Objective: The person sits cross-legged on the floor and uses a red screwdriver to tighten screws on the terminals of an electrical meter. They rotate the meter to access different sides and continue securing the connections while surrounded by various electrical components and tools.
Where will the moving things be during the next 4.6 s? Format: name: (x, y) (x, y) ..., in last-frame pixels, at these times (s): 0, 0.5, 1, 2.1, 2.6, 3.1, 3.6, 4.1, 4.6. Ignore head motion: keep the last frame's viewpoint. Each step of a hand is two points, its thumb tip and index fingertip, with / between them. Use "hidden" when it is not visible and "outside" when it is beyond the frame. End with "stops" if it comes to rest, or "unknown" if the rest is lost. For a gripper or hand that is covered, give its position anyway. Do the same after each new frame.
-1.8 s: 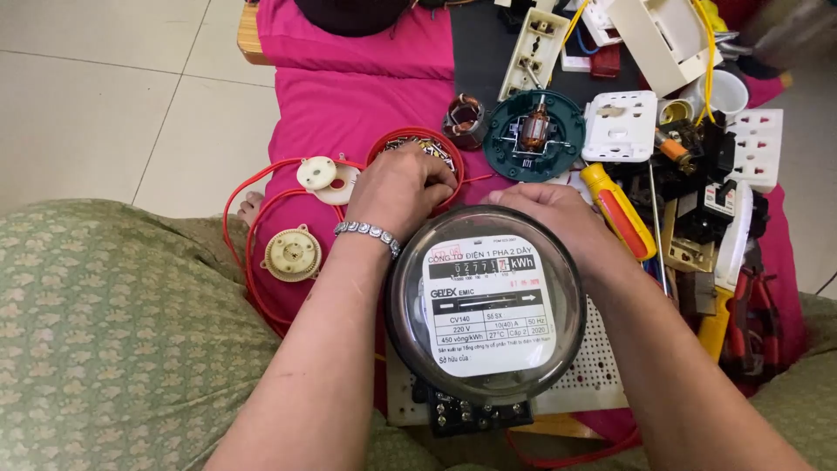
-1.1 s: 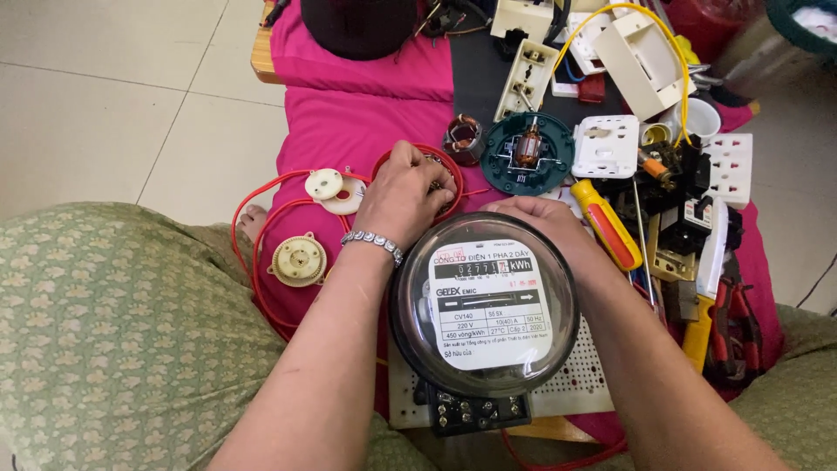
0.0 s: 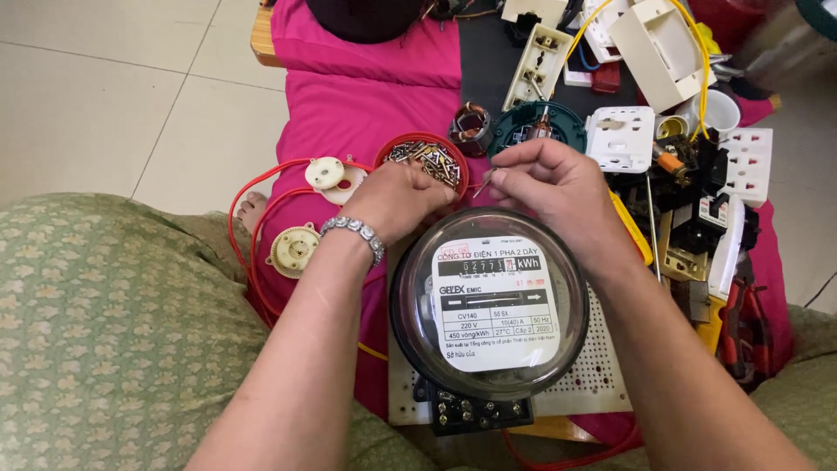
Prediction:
left hand: (453, 200)/(452, 202) (462, 179)/(462, 208) (467, 189)/(462, 215) (462, 190)/(459, 216) (458, 219)/(458, 207) (459, 221)/(461, 209) (460, 213)/(461, 207) (467, 210)/(474, 192) (463, 209)/(474, 199)
right hand: (502, 178)/(501, 160) (482, 208)/(477, 189) (477, 212)/(465, 200) (477, 218)/(471, 217) (466, 218)/(464, 220) (466, 217)/(461, 220) (471, 212)/(462, 210) (490, 199)/(479, 198) (516, 212)/(506, 203)

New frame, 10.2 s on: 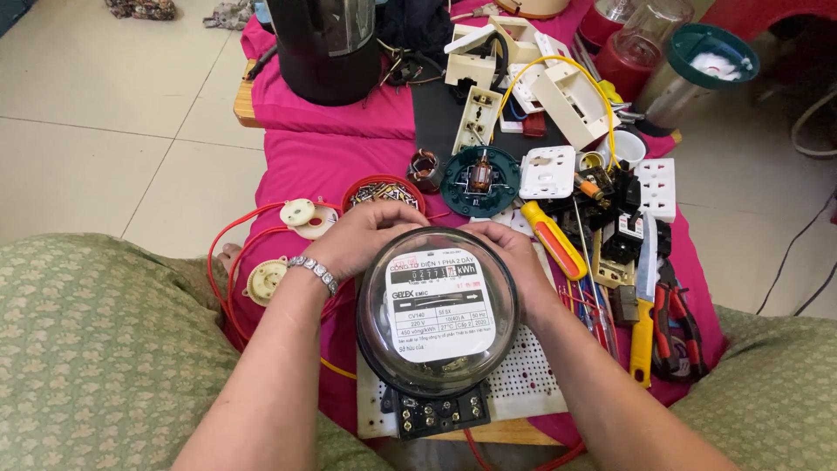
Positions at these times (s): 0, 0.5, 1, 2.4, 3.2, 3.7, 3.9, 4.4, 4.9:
right hand: (470, 236)/(461, 234) (467, 236)/(458, 235) (465, 236)/(458, 235) (472, 205)/(438, 240) (475, 206)/(453, 246) (473, 205)/(454, 248) (468, 209)/(449, 248) stops

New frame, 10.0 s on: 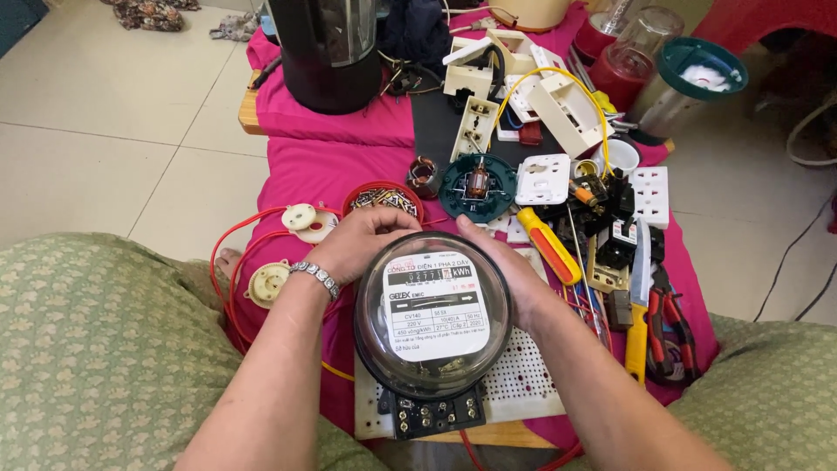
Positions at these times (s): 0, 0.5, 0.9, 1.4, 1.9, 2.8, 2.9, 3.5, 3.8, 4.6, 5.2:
red-handled screwdriver: (586, 290) (586, 290) (586, 290) (583, 283) (588, 282) (539, 220) (519, 208) (503, 120) (493, 122) (444, 131) (454, 107)
left hand: (418, 243)/(422, 235) (417, 247)/(423, 239) (416, 249)/(418, 235) (414, 247)/(420, 237) (414, 245)/(422, 240) (409, 234)/(422, 202) (408, 227)/(420, 187) (409, 237)/(428, 230) (413, 240)/(429, 234) (417, 245)/(426, 235) (419, 241)/(422, 231)
right hand: (466, 219)/(454, 254) (467, 222)/(456, 254) (474, 223)/(461, 238) (569, 251)/(581, 241) (589, 260)/(588, 260) (505, 202)/(477, 186) (494, 189)/(474, 160) (467, 171)/(456, 183) (459, 179)/(450, 192) (427, 194)/(432, 204) (472, 114)/(467, 66)

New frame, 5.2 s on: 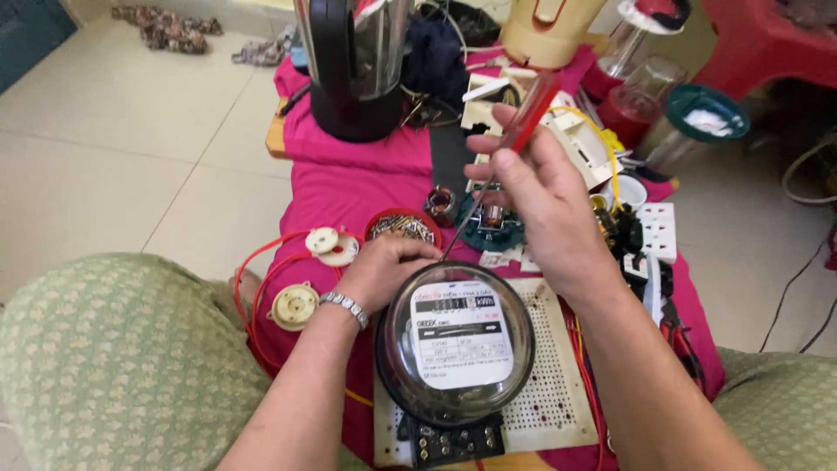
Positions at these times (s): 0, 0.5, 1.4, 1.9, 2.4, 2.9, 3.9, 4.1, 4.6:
red-handled screwdriver: (500, 160) (468, 179) (476, 178) (465, 181) (468, 181) (474, 182) (476, 181) (487, 185) (478, 185)
right hand: (504, 158)/(498, 112) (446, 183)/(467, 156) (461, 188)/(473, 164) (447, 193)/(454, 172) (452, 187)/(464, 157) (460, 191)/(466, 149) (458, 191)/(481, 164) (481, 189)/(465, 142) (476, 191)/(455, 154)

